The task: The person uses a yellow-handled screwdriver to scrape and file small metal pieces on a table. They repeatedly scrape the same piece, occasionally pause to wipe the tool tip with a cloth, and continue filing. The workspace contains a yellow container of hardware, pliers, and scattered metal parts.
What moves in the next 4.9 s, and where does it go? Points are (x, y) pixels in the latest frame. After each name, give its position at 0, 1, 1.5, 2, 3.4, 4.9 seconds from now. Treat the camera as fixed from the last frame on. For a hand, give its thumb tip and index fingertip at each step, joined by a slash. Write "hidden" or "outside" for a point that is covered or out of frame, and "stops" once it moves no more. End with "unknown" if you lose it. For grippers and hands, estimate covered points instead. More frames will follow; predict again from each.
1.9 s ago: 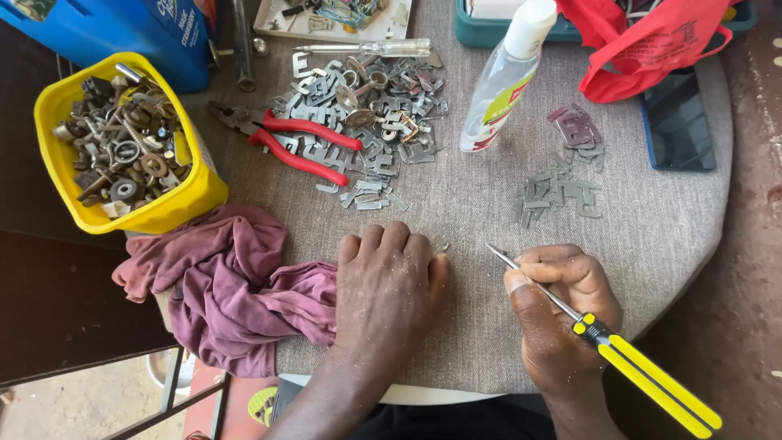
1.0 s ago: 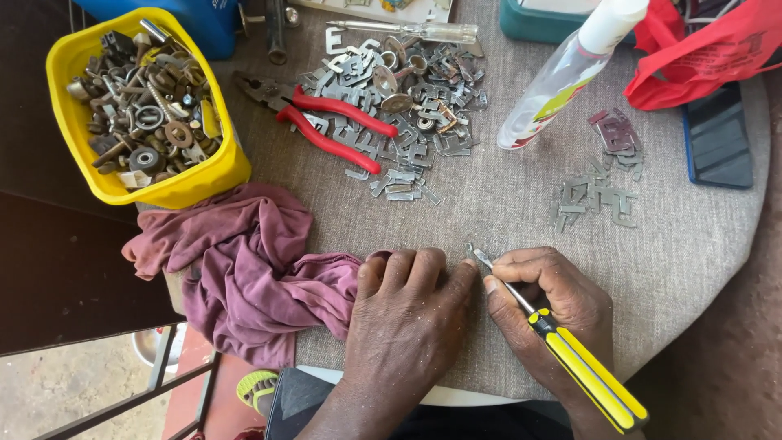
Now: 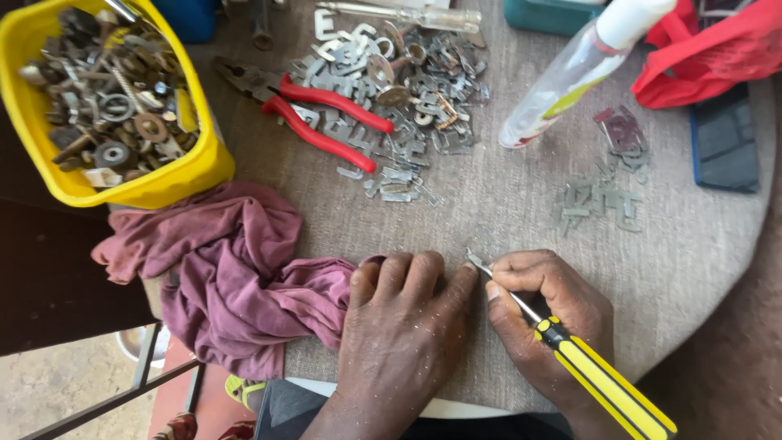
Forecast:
yellow and black screwdriver: (567, 347) (567, 344) (566, 340) (562, 354) (564, 349) (583, 361)
small flat metal strip: (469, 257) (470, 257) (474, 258) (473, 263) (470, 261) (475, 275)
right hand: (494, 286)/(497, 283) (491, 282)/(495, 281) (493, 284)/(495, 278) (491, 293)/(494, 289) (490, 288)/(492, 283) (497, 300)/(502, 300)

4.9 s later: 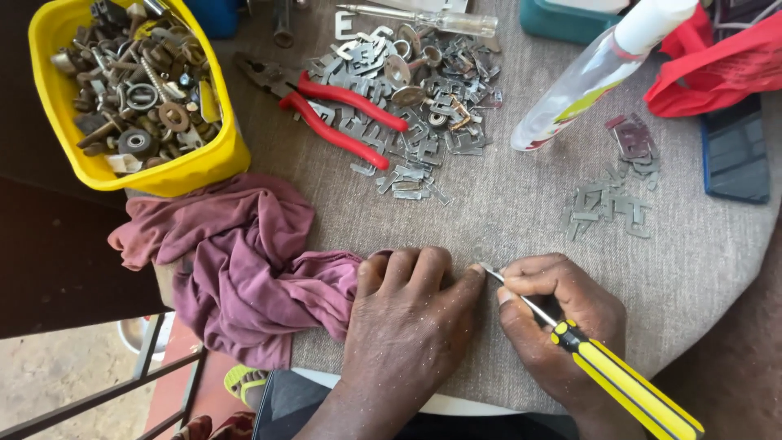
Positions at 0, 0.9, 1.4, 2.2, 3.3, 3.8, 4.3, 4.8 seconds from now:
yellow and black screwdriver: (585, 351) (642, 363) (667, 363) (567, 348) (565, 338) (642, 348) (666, 363) (654, 350)
small flat metal strip: (481, 265) (487, 260) (490, 257) (472, 262) (472, 262) (480, 268) (487, 275) (496, 282)
left hand: (474, 301)/(476, 272) (471, 284)/(462, 279) (487, 252)/(460, 265) (454, 301)/(453, 288) (459, 304)/(458, 279) (465, 283)/(459, 287) (475, 257)/(463, 261) (481, 288)/(464, 299)
right hand: (502, 290)/(507, 290) (552, 286)/(563, 287) (572, 288)/(588, 284) (493, 289)/(498, 286) (489, 285)/(488, 281) (553, 270)/(566, 267) (581, 273)/(599, 273) (562, 275)/(571, 273)

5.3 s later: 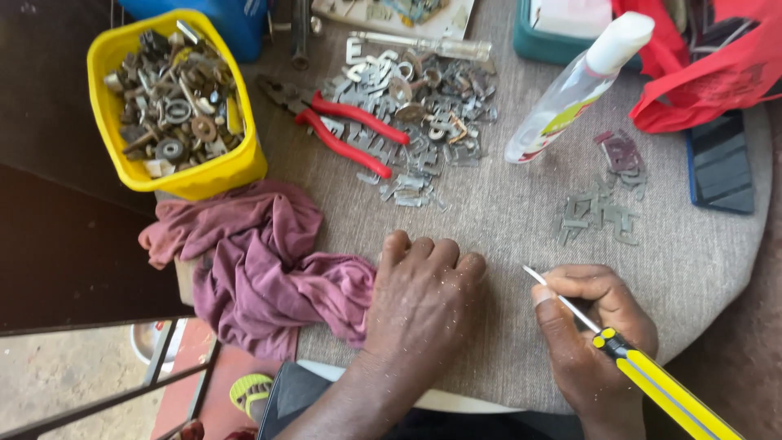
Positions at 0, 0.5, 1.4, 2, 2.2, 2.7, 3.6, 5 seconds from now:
yellow and black screwdriver: (628, 358) (607, 358) (573, 354) (568, 344) (570, 348) (568, 340) (573, 345) (566, 334)
left hand: (464, 279)/(468, 277) (481, 291)/(471, 282) (468, 307)/(469, 276) (469, 303)/(469, 276) (470, 300)/(470, 278) (470, 297)/(472, 274) (470, 300)/(472, 282) (472, 293)/(472, 275)
right hand: (539, 290)/(551, 290) (524, 295)/(532, 296) (496, 302)/(503, 301) (493, 293)/(495, 293) (496, 295)/(499, 297) (493, 290)/(496, 290) (496, 296)/(497, 294) (493, 286)/(490, 280)

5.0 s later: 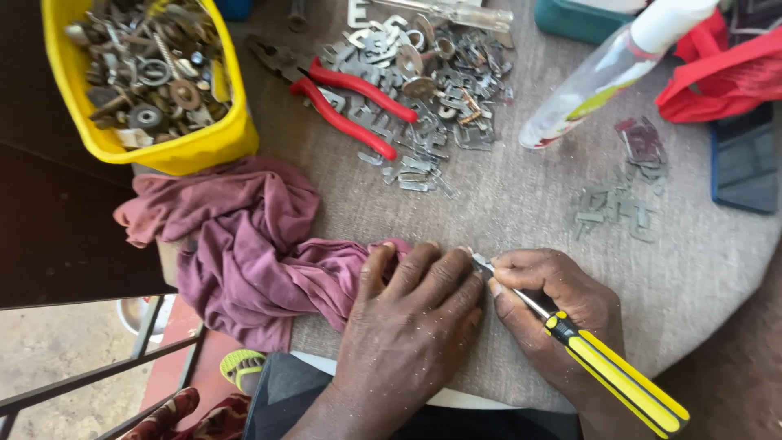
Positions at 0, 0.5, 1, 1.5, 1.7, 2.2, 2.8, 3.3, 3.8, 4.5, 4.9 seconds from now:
yellow and black screwdriver: (578, 342) (576, 338) (572, 341) (567, 334) (570, 332) (567, 331) (580, 342) (602, 355) (585, 365) (574, 366) (569, 362)
left hand: (478, 296)/(479, 275) (478, 295)/(475, 280) (477, 298)/(481, 280) (477, 294)/(478, 276) (479, 295)/(481, 274) (478, 300)/(479, 277) (473, 298)/(470, 283) (468, 302)/(475, 283) (458, 295)/(468, 264) (453, 316)/(456, 279) (458, 309)/(459, 274)
right hand: (499, 286)/(497, 281) (497, 283)/(495, 280) (495, 287)/(497, 282) (490, 279)/(490, 273) (491, 277)/(491, 273) (490, 276)/(490, 272) (494, 286)/(497, 282) (502, 300)/(510, 296) (500, 303)/(506, 301) (496, 298)/(503, 296) (492, 296)/(500, 294)

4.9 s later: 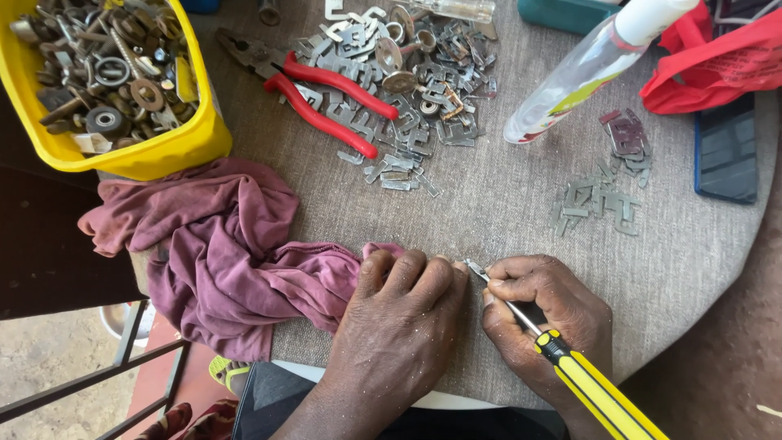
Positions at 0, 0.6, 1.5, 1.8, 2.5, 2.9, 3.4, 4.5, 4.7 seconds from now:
yellow and black screwdriver: (566, 362) (563, 360) (595, 340) (619, 315) (642, 315) (623, 356) (589, 369) (574, 369) (574, 367)
small flat metal strip: (469, 264) (470, 263) (468, 264) (465, 267) (463, 278) (458, 281) (466, 278) (461, 273) (460, 274)
left hand: (454, 310)/(454, 275) (452, 301)/(452, 272) (458, 315)/(462, 279) (469, 318)/(463, 284) (455, 286)/(440, 289) (458, 267)/(460, 281) (468, 334)/(463, 301) (467, 338)/(466, 293) (466, 338)/(467, 294)
right hand: (488, 296)/(496, 295) (488, 295)/(493, 291) (496, 292)/(501, 281) (509, 282)/(515, 269) (529, 291)/(535, 283) (520, 311)/(521, 306) (498, 309)/(510, 316) (491, 309)/(500, 313) (494, 311)/(498, 314)

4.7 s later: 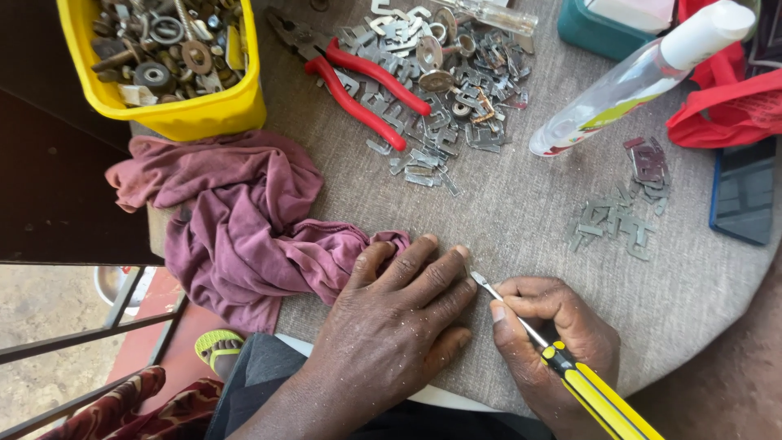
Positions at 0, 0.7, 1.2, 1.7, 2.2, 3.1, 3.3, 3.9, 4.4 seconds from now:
yellow and black screwdriver: (572, 372) (575, 374) (576, 368) (574, 356) (584, 366) (674, 394) (673, 393) (649, 370) (624, 365)
small flat metal strip: (469, 269) (467, 266) (470, 265) (475, 265) (476, 267) (492, 272) (496, 260) (497, 277) (482, 276)
left hand: (467, 332)/(474, 289) (466, 330)/(470, 287) (468, 330)/(472, 288) (474, 331)/(477, 288) (474, 330)/(477, 289) (482, 273)/(479, 261) (512, 273)/(476, 283) (479, 275)/(464, 281) (468, 257)/(458, 266)
right hand: (498, 309)/(502, 313) (494, 309)/(502, 313) (500, 306)/(500, 306) (499, 298)/(507, 297) (503, 301)/(511, 306) (584, 309)/(598, 312) (583, 311)/(596, 315) (550, 309)/(557, 309) (527, 316)/(529, 316)

